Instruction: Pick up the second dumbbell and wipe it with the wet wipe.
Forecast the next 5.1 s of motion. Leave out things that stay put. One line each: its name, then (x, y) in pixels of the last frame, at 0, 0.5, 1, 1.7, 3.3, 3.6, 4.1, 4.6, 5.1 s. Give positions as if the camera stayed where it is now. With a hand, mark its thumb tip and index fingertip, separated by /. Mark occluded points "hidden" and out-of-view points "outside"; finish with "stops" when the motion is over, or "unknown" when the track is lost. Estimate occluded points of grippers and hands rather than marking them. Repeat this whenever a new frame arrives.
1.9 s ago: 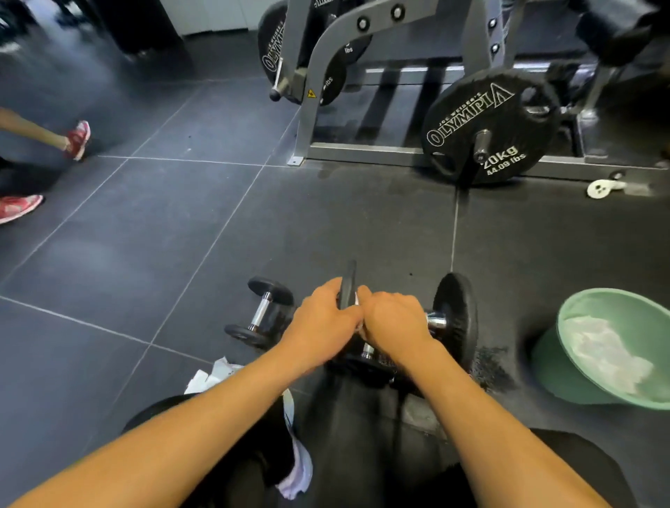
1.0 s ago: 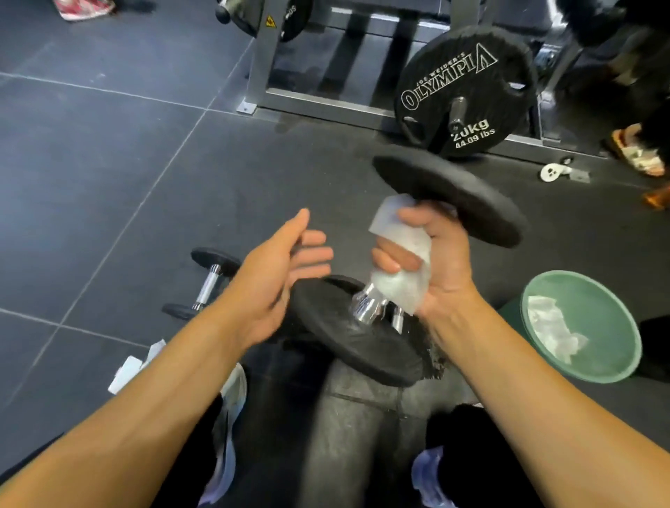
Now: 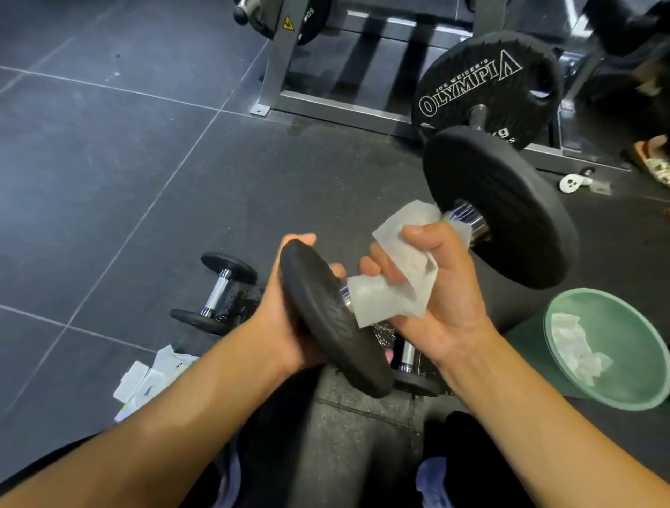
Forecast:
black dumbbell with chrome handle: (414, 262) (399, 258) (386, 255) (390, 249) (409, 245) (417, 246) (399, 247) (386, 246) (405, 246)
white wet wipe: (403, 267) (382, 265) (364, 262) (368, 258) (376, 261) (394, 254) (382, 257) (381, 255) (402, 254)

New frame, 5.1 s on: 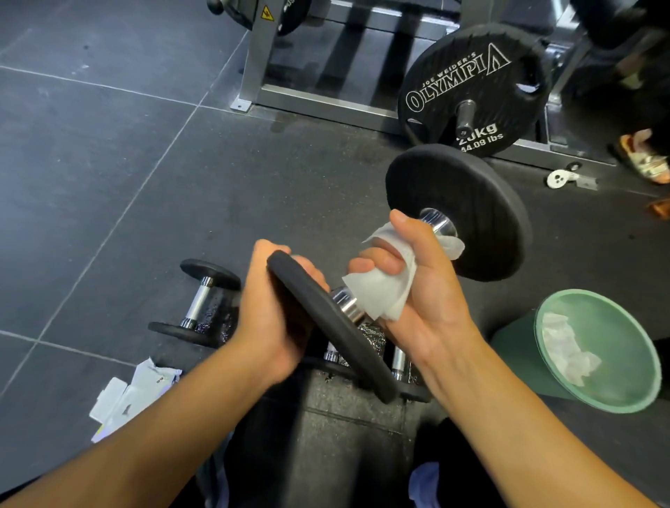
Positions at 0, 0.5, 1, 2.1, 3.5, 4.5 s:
black dumbbell with chrome handle: (393, 267) (378, 269) (363, 266) (357, 288) (367, 277) (372, 281)
white wet wipe: (389, 277) (389, 264) (374, 273) (350, 276) (375, 265) (373, 272)
left hand: (290, 247)/(294, 277) (277, 241)/(280, 272) (279, 247)/(277, 277) (292, 251)/(271, 288) (345, 283)/(315, 338) (322, 268)/(304, 327)
right hand: (385, 214)/(396, 243) (390, 216)/(389, 234) (386, 259)/(372, 243) (373, 254)/(348, 263) (373, 236)/(381, 246) (367, 245)/(388, 255)

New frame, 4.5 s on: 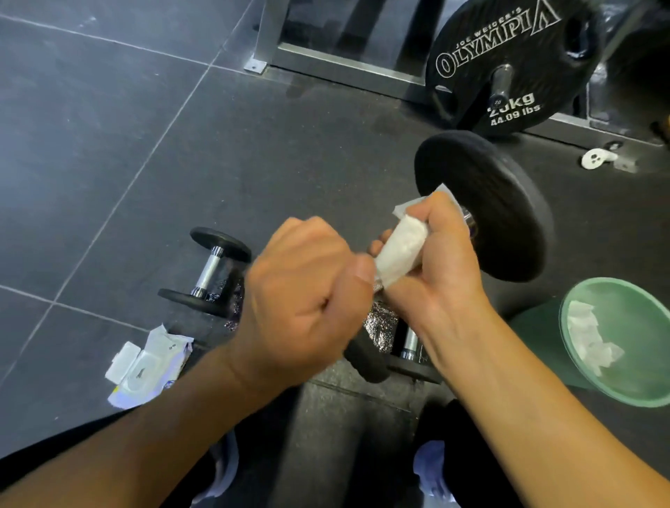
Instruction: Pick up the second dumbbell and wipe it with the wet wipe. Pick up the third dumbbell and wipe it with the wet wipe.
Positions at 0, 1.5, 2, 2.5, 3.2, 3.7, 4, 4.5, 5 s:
black dumbbell with chrome handle: (406, 257) hidden hidden (381, 241) (315, 285) (266, 283) (275, 291) (283, 291) (290, 297)
black dumbbell with chrome handle: (207, 272) (207, 272) (207, 272) (207, 272) (106, 247) (116, 244) (115, 244) (195, 264) (224, 281)
white wet wipe: (403, 247) hidden hidden (376, 241) (310, 290) (259, 290) (267, 299) (275, 300) (281, 307)

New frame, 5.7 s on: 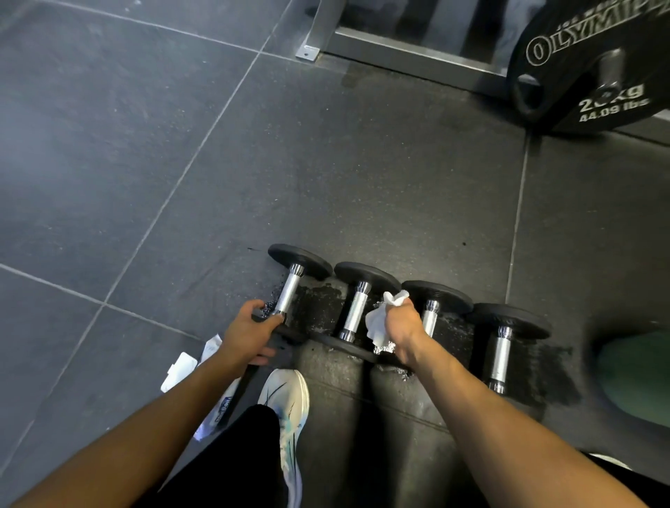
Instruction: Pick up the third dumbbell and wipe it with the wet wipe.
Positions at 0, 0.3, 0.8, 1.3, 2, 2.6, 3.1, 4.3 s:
black dumbbell with chrome handle: (428, 327) (428, 327) (428, 327) (425, 331) (490, 317) (560, 365) (589, 432) outside
white wet wipe: (382, 320) (406, 328) (574, 388) (600, 375) outside (550, 419) (601, 460) outside
left hand: (283, 315)/(268, 305) (278, 326)/(269, 320) (420, 337)/(400, 372) (441, 367)/(441, 370) (505, 367)/(509, 368) (578, 443)/(564, 435) (599, 410)/outside outside
right hand: (390, 304)/(387, 303) (417, 307)/(414, 316) (588, 358)/(582, 372) (624, 354)/(590, 364) outside (579, 438)/(534, 370) (550, 390)/(535, 379) outside

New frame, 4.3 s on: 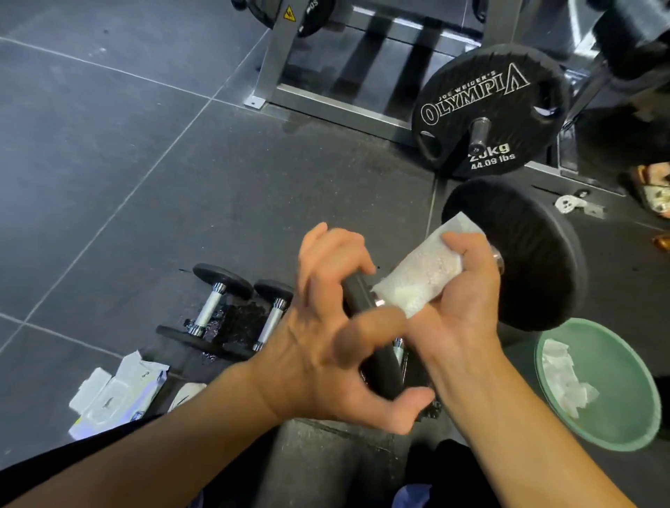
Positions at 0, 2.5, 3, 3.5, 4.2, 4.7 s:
black dumbbell with chrome handle: (434, 281) hidden hidden (407, 274) (397, 265) (401, 270)
white wet wipe: (424, 270) hidden hidden (394, 263) (379, 261) (384, 270)

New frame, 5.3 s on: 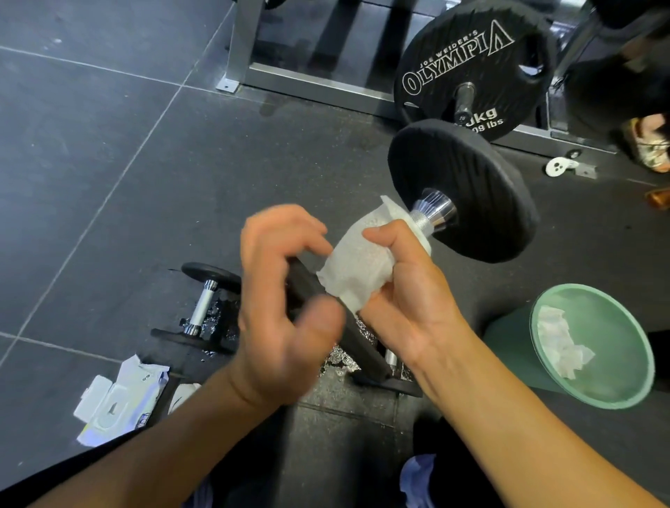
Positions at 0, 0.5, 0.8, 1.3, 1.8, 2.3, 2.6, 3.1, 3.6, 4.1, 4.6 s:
black dumbbell with chrome handle: (385, 251) (382, 252) (381, 253) (390, 255) (394, 255) (402, 260) (417, 261) (407, 265) (415, 260) (414, 258) (396, 263)
white wet wipe: (364, 257) (363, 257) (360, 253) (374, 252) (394, 239) (396, 253) (424, 259) (415, 252) (423, 252) (417, 250) (383, 265)
left hand: (334, 266)/(334, 246) (320, 273)/(354, 289) (265, 201)/(282, 240) (320, 249)/(314, 261) (304, 258)/(303, 282) (396, 336)/(352, 345) (305, 245)/(291, 288) (302, 233)/(289, 275) (288, 231)/(305, 250) (341, 266)/(318, 238) (290, 222)/(309, 263)
right hand: (358, 239)/(337, 232) (369, 237)/(354, 223) (355, 232)/(333, 224) (372, 221)/(356, 222) (386, 207)/(374, 221) (401, 204)/(393, 218) (411, 220)/(441, 229) (415, 218)/(446, 240) (425, 226)/(440, 218) (414, 220)/(436, 244) (386, 235)/(406, 253)

